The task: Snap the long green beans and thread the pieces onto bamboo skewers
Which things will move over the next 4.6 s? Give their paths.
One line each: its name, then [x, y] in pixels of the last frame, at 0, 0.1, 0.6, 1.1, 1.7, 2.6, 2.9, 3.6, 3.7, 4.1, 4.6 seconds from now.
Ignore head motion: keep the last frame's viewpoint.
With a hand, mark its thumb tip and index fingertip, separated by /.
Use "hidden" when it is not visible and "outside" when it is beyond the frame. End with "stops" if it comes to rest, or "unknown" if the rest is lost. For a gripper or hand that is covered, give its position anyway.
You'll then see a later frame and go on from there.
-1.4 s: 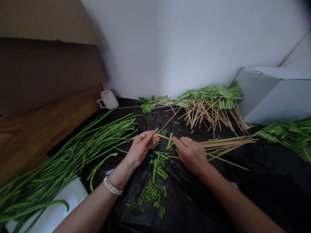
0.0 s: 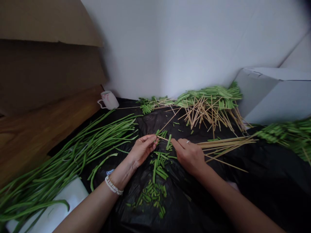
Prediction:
green bean piece: [157, 133] [158, 133] [164, 140] [170, 137] [171, 137] hidden hidden hidden hidden hidden hidden
green bean piece: hidden hidden hidden hidden [153, 144] [155, 133] [154, 133] [156, 135] stops
left hand: [157, 137]/[157, 137] [158, 137]/[157, 138] [165, 143]/[164, 142] [154, 142]/[155, 143] [153, 144]/[153, 144] [154, 135]/[155, 133] [154, 135]/[154, 132] [156, 137]/[156, 135] [156, 137]/[156, 135] [157, 137]/[157, 137] [157, 138]/[157, 138]

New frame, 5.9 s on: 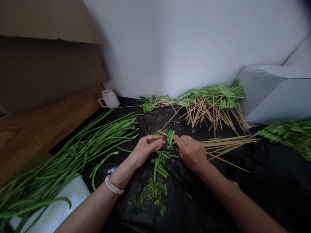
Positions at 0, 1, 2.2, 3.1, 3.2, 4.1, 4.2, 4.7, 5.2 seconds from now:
bamboo skewer with bean pieces: [172, 137] [174, 134] [171, 139] [170, 140] [170, 139] [167, 142] [167, 142] [180, 135] [177, 133]
left hand: [164, 141]/[164, 138] [158, 138]/[157, 137] [156, 135]/[155, 132] [158, 135]/[157, 136] [158, 136]/[157, 136] [164, 143]/[163, 144] [164, 143]/[163, 143] [157, 140]/[159, 137] [157, 135]/[158, 134]
right hand: [180, 141]/[174, 139] [182, 140]/[177, 135] [179, 143]/[173, 139] [178, 143]/[172, 139] [178, 144]/[172, 139] [175, 147]/[169, 146] [175, 146]/[169, 144] [187, 141]/[185, 141] [186, 140]/[182, 140]

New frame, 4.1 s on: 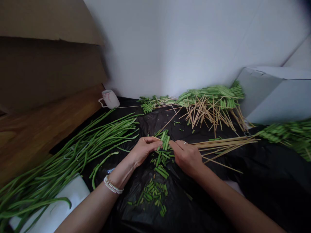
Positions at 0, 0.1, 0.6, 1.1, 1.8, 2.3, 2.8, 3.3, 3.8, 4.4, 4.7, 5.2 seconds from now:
bamboo skewer with bean pieces: [167, 142] [167, 142] [180, 135] [177, 134] [177, 133] [178, 132] [177, 133] [175, 134] stops
green bean piece: hidden hidden hidden hidden hidden hidden [161, 139] [160, 130] stops
left hand: [164, 143]/[163, 144] [164, 143]/[163, 143] [157, 140]/[159, 137] [157, 136]/[158, 135] [153, 138]/[153, 137] [164, 137]/[164, 135] [162, 142]/[162, 141] [160, 134]/[158, 134] [161, 132]/[159, 128] stops
right hand: [175, 147]/[169, 146] [175, 146]/[169, 144] [187, 141]/[185, 142] [186, 141]/[182, 140] [186, 139]/[182, 138] [186, 139]/[182, 135] [185, 139]/[181, 136] [184, 140]/[178, 135] [182, 141]/[176, 137] stops

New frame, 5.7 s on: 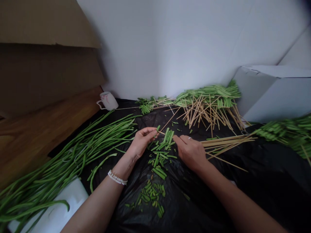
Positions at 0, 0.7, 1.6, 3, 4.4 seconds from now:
green bean piece: [158, 129] [159, 131] [163, 134] hidden hidden
left hand: [158, 132]/[158, 130] [161, 135]/[160, 135] [164, 136]/[162, 137] [158, 132]/[158, 131] [159, 133]/[158, 131]

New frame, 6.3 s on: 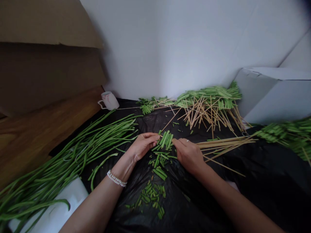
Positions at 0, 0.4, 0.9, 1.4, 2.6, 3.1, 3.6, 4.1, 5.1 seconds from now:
green bean piece: hidden hidden hidden hidden [161, 144] [156, 128] [157, 129] [158, 130] [159, 132]
left hand: [161, 137]/[160, 136] [161, 138]/[160, 137] [162, 138]/[161, 137] [164, 138]/[161, 138] [162, 144]/[162, 145] [157, 132]/[156, 131] [158, 133]/[157, 131] [159, 134]/[158, 132] [160, 136]/[159, 136]
right hand: [178, 145]/[172, 144] [178, 145]/[172, 143] [178, 145]/[172, 143] [177, 144]/[172, 143] [181, 141]/[175, 137] [179, 142]/[174, 140] [179, 143]/[173, 140] [179, 143]/[173, 143] [178, 144]/[172, 144]

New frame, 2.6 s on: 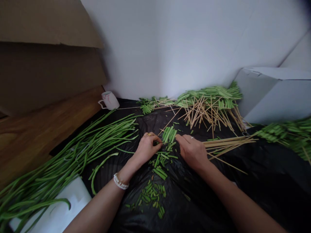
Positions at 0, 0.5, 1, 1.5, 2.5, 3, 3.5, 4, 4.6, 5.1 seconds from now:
bamboo skewer with bean pieces: [171, 135] [169, 136] [169, 137] [168, 138] [168, 140] [168, 140] [167, 140] [167, 139] [164, 128] [161, 123]
green bean piece: [161, 144] [156, 128] [157, 129] [158, 130] [159, 131] [159, 132] [159, 132] [160, 133] [144, 120] [135, 117]
left hand: [162, 144]/[162, 144] [157, 132]/[156, 130] [158, 132]/[157, 131] [159, 134]/[158, 132] [160, 135]/[159, 135] [160, 136]/[160, 137] [161, 137]/[159, 137] [161, 137]/[160, 137] [149, 126]/[145, 127] [140, 121]/[137, 123]
right hand: [181, 141]/[176, 137] [180, 142]/[174, 139] [179, 142]/[173, 140] [179, 143]/[173, 142] [178, 144]/[172, 144] [179, 145]/[172, 144] [178, 145]/[171, 144] [178, 144]/[171, 143] [187, 135]/[180, 129] [196, 128]/[194, 127]

